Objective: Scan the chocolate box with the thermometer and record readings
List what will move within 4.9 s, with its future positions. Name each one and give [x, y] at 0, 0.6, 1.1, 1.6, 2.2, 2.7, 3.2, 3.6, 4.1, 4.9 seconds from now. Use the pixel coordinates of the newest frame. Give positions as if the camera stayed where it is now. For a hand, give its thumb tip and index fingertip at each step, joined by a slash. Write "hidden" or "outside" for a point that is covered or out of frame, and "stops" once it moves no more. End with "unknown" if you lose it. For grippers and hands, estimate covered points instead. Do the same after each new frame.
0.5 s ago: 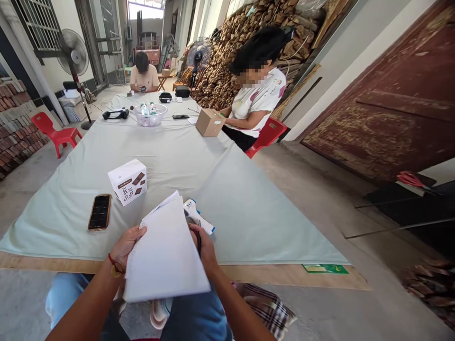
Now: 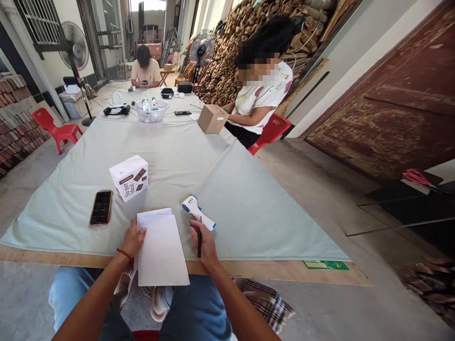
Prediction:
white chocolate box: [129, 178] [129, 178] [129, 178] [126, 176] [128, 212] [128, 213] [129, 212] stops
black pen: [200, 240] [192, 241] [174, 226] [174, 222] stops
white and blue infrared thermometer: [198, 212] [198, 212] [198, 212] [196, 208] [149, 227] [140, 216] [140, 213] [140, 212] [139, 213] [192, 238]
left hand: [145, 230]/[141, 223] [158, 247]/[151, 223] [140, 225]/[134, 211] [130, 184]/[116, 177] [124, 217]/[122, 209] [125, 228]/[124, 216] [125, 228]/[120, 211] [125, 227]/[122, 212] [125, 228]/[122, 213] [127, 223]/[119, 211]
right hand: [191, 228]/[190, 223] [188, 231]/[185, 223] [183, 217]/[173, 210] [195, 213]/[196, 210] [142, 236]/[145, 233] [132, 219]/[137, 226] [132, 216]/[137, 225] [133, 216]/[137, 225] [131, 217]/[136, 225] [184, 239]/[186, 246]

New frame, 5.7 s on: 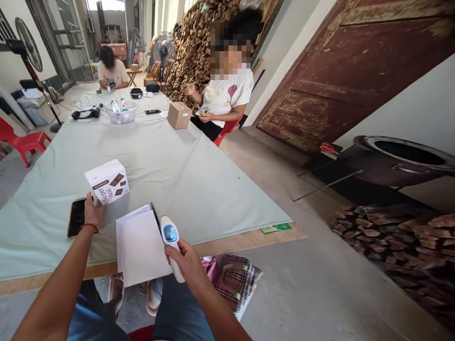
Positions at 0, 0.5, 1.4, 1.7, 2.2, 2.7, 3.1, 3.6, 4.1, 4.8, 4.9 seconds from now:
white chocolate box: [107, 183] [110, 184] [109, 183] [97, 192] [95, 196] stops
black pen: [156, 217] [156, 217] [156, 217] [156, 217] [156, 217] [153, 216] [134, 221] [123, 205] [134, 219] stops
white and blue infrared thermometer: [171, 241] [165, 244] [162, 244] [173, 220] [188, 220] stops
smartphone in orange case: [77, 217] [76, 217] [59, 227] stops
left hand: [108, 205]/[95, 193] [83, 225]/[61, 216] [113, 197]/[100, 187] [100, 204]/[89, 197] [117, 240]/[115, 233] [129, 239]/[127, 225] stops
right hand: [165, 246]/[167, 251] [160, 249]/[163, 255] [156, 250]/[159, 257] [173, 229]/[176, 221] [168, 216]/[168, 212] [161, 212]/[155, 207] [137, 218]/[133, 217] [127, 206]/[124, 205] [136, 223]/[137, 224] [135, 225]/[135, 228] [135, 225]/[135, 228]

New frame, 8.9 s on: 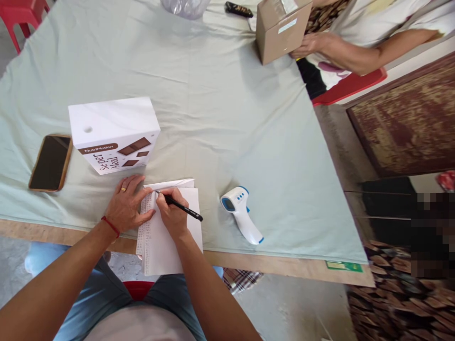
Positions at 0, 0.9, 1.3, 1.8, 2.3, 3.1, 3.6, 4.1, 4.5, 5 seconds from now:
white chocolate box: [114, 135] [114, 135] [114, 135] [114, 135] [114, 135] [114, 135] [114, 135] [111, 136] [126, 183] [130, 186]
black pen: [179, 206] [180, 206] [180, 205] [184, 206] [182, 205] [192, 201] [192, 197] stops
white and blue infrared thermometer: [240, 212] [240, 212] [240, 212] [240, 212] [240, 212] [240, 212] [231, 201] [237, 227] [155, 255] [147, 240]
left hand: [151, 208]/[151, 192] [151, 208]/[151, 191] [152, 208]/[152, 192] [151, 209]/[151, 192] [152, 208]/[152, 192] [148, 207]/[149, 192] [130, 196]/[125, 193] [110, 163]/[90, 142] [109, 202]/[111, 187] [114, 204]/[115, 188]
right hand: [162, 195]/[161, 199] [163, 195]/[161, 200] [163, 196]/[163, 200] [166, 195]/[165, 199] [165, 195]/[164, 199] [195, 189]/[189, 173] [222, 208]/[239, 199] [213, 234]/[205, 221] [137, 260]/[143, 258] [132, 243]/[137, 245]

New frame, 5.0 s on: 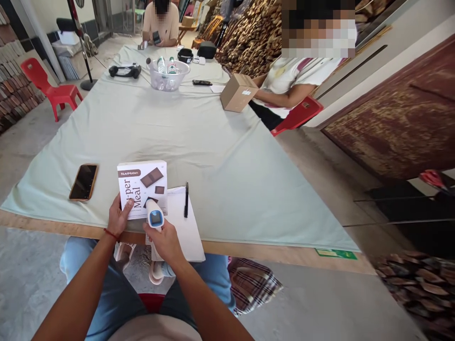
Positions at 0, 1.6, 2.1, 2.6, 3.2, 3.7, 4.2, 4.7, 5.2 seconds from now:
white chocolate box: [142, 189] [141, 188] [134, 166] [129, 148] [132, 150] stops
black pen: [186, 200] [186, 200] [186, 200] [186, 200] [189, 199] [188, 203] [180, 203] [176, 203] [175, 203]
white and blue infrared thermometer: [155, 217] [177, 219] [231, 225] [217, 201] [228, 208] stops
right hand: [145, 224]/[149, 229] [170, 226]/[169, 229] [215, 225]/[211, 229] [216, 210]/[221, 200] [188, 194]/[188, 189] [180, 194]/[174, 193] [165, 201]/[166, 202] stops

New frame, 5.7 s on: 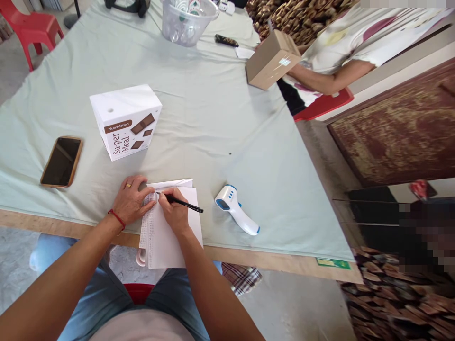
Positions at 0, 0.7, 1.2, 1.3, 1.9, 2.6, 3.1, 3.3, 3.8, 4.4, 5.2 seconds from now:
white chocolate box: [127, 122] [127, 122] [127, 122] [127, 122] [127, 122] [127, 122] [127, 122] [127, 122] [127, 122] [114, 121] [122, 176]
black pen: [181, 202] [180, 202] [183, 201] [180, 201] [180, 201] [182, 202] [199, 207] [189, 199] [178, 197] stops
white and blue infrared thermometer: [235, 208] [235, 208] [235, 208] [235, 208] [235, 208] [235, 208] [235, 208] [235, 208] [224, 197] [225, 205] [149, 185]
left hand: [153, 200]/[153, 192] [153, 200]/[153, 192] [153, 200]/[153, 192] [153, 200]/[153, 192] [153, 200]/[153, 192] [153, 200]/[152, 192] [152, 200]/[152, 192] [150, 199]/[151, 192] [147, 197]/[147, 192] [119, 145]/[98, 129] [117, 186]/[111, 168]
right hand: [162, 195]/[162, 198] [163, 194]/[163, 198] [165, 193]/[165, 198] [164, 194]/[164, 197] [165, 194]/[165, 198] [165, 194]/[166, 197] [183, 189]/[179, 187] [189, 187]/[181, 175] [211, 198]/[225, 183] [217, 215]/[220, 199] [134, 189]/[138, 198]

